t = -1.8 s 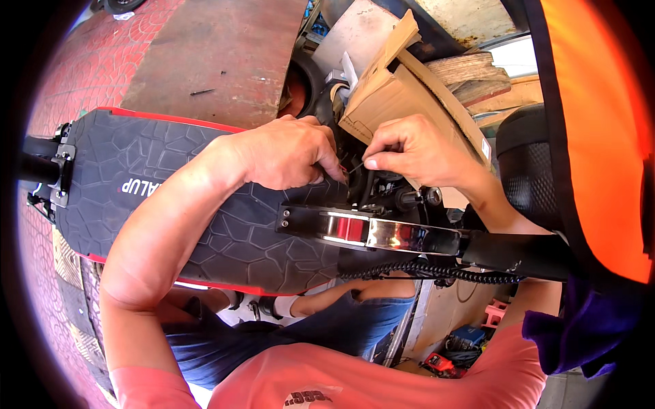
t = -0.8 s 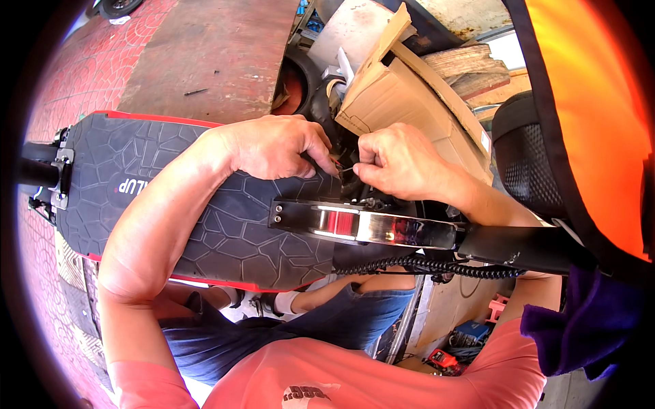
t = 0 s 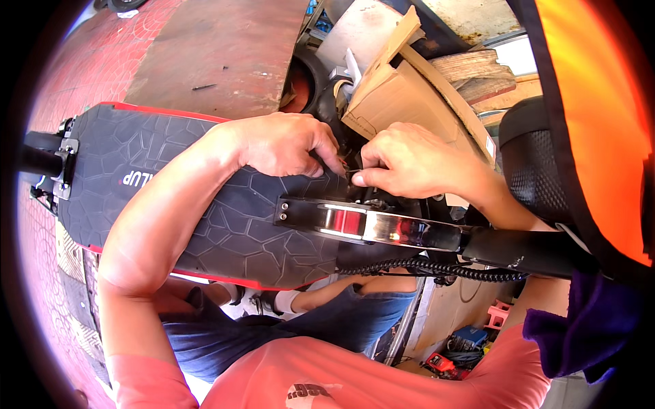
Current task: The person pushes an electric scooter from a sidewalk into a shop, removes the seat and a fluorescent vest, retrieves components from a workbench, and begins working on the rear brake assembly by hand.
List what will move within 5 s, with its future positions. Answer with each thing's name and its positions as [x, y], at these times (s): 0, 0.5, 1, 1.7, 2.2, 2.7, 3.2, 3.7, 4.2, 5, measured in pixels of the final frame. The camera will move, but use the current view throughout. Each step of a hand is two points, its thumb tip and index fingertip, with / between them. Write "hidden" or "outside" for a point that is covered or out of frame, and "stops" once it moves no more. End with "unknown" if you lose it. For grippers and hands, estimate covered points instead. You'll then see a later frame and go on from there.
left hand: [314, 173]/[341, 172] [315, 171]/[340, 170] [315, 173]/[340, 171] [317, 174]/[339, 171] [321, 175]/[341, 172] [323, 174]/[341, 173] [323, 173]/[341, 173] [341, 170]/[351, 171] [338, 164]/[354, 159] [342, 164]/[356, 163]
right hand: [366, 177]/[379, 174] [366, 176]/[373, 170] [360, 164]/[386, 176] [362, 177]/[360, 179] [370, 164]/[357, 177] [371, 171]/[363, 171] [365, 181]/[359, 169] [383, 159]/[371, 170] [377, 168]/[369, 160] [367, 165]/[368, 165]

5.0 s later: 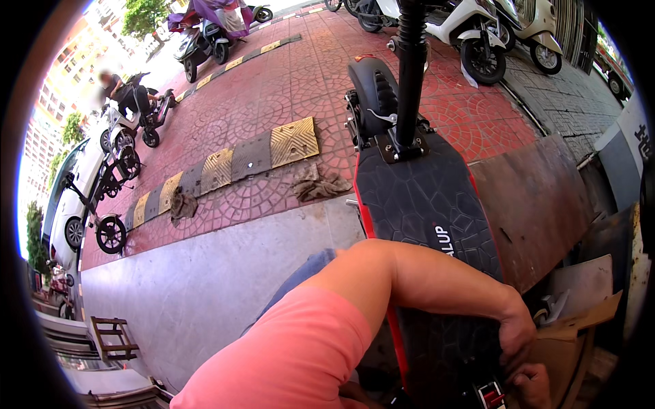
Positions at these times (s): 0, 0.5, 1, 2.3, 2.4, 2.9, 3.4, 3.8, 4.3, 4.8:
small metal hex key: hidden hidden hidden [536, 361] [540, 359] [539, 360] [549, 363] outside hidden hidden
left hand: [499, 365]/[503, 372] [499, 365]/[505, 373] [498, 365]/[503, 373] [539, 356]/[530, 363] [540, 356]/[529, 363] [537, 358]/[526, 365] [543, 339]/[528, 345] [553, 261]/[536, 260] [532, 223]/[521, 214] [507, 230]/[506, 219]
right hand: [511, 381]/[508, 381] [523, 375]/[510, 380] [511, 385]/[507, 380] [536, 372]/[539, 362] [538, 369]/[542, 361] [540, 364]/[541, 368] [551, 369]/[555, 372] unknown

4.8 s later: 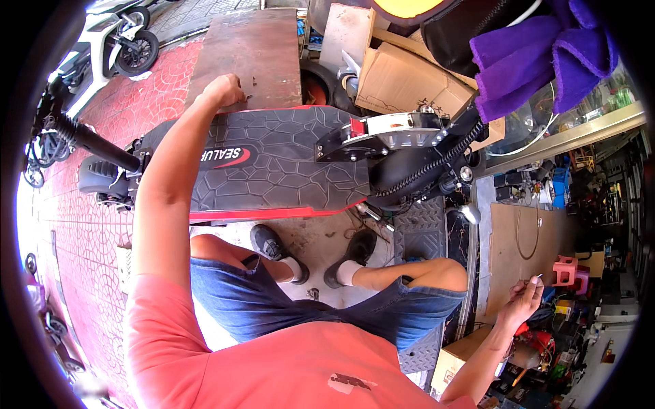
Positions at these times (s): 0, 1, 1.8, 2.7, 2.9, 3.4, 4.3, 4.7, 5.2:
black and red electric scooter: [261, 166] [261, 166] [277, 169] [259, 168] [257, 174] [237, 190] [253, 170] [243, 178] [244, 172]
small metal hex key: [537, 277] [448, 244] hidden hidden hidden hidden hidden hidden hidden
left hand: [242, 97]/[236, 95] [422, 265]/[443, 249] [389, 75]/[374, 91] [433, 118]/[390, 119] [410, 104]/[380, 110] [126, 145]/[142, 152] [83, 163]/[120, 162] [91, 117]/[121, 136] [113, 86]/[132, 111]
right hand: [535, 275]/[531, 278] [443, 249]/[439, 244] [369, 273]/[370, 280] [510, 82]/[489, 75] [489, 39]/[467, 40] [313, 26]/[368, 18] outside/[374, 11] outside/[369, 4] outside/[381, 25]

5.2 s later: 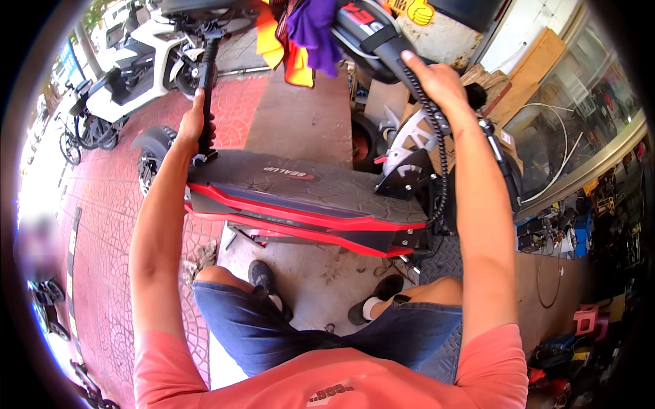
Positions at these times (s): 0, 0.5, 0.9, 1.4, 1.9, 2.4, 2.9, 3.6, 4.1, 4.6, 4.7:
black and red electric scooter: [302, 194] [318, 196] [322, 200] [321, 165] [345, 160] [358, 175] [347, 173] stops
blue cordless impact driver: [442, 317] [442, 317] [442, 317] [442, 317] [432, 312] [444, 310] [543, 351] [502, 317] [528, 329] [528, 339] [525, 342]
left hand: [202, 90]/[212, 119] [228, 96]/[229, 129] [229, 98]/[226, 126] [288, 89]/[279, 87] [371, 128]/[350, 107] [387, 140]/[370, 121] [539, 296]/[540, 282] [481, 296]/[481, 293] [464, 280]/[456, 281] [393, 331]/[386, 327] [393, 332]/[386, 329]
right hand: [407, 58]/[422, 86] [400, 62]/[405, 85] [391, 70]/[393, 84] [510, 218]/[504, 216] [419, 331]/[438, 330] [439, 317]/[450, 313] [530, 352]/[532, 322] [498, 324]/[487, 313] [539, 319]/[522, 308] [536, 338]/[523, 326] [528, 342]/[520, 333]

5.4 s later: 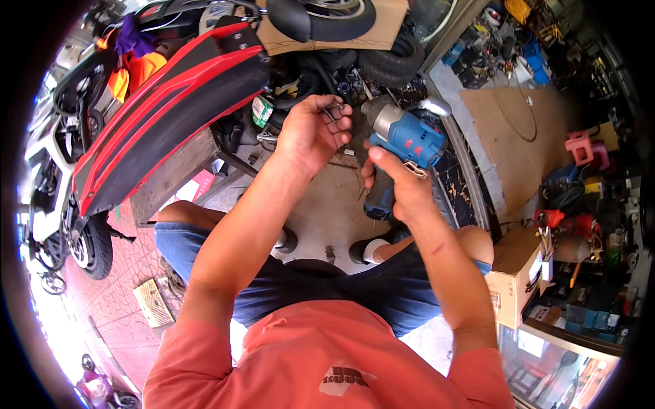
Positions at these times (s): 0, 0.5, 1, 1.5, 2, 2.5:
blue cordless impact driver: [399, 148] [344, 151] [346, 151] [349, 145] [343, 158] [345, 161]
slim metal driver bit: [330, 115] [301, 111] [307, 110] [304, 105] [300, 128] [298, 132]
left hand: [331, 97]/[338, 101] [301, 102]/[310, 102] [306, 105]/[314, 107] [304, 100]/[303, 107] [308, 122]/[312, 128] [309, 129]/[309, 141]
right hand: [374, 151]/[372, 141] [329, 150]/[325, 148] [335, 151]/[321, 153] [328, 153]/[326, 148] [323, 164]/[320, 161] [324, 169]/[320, 164]

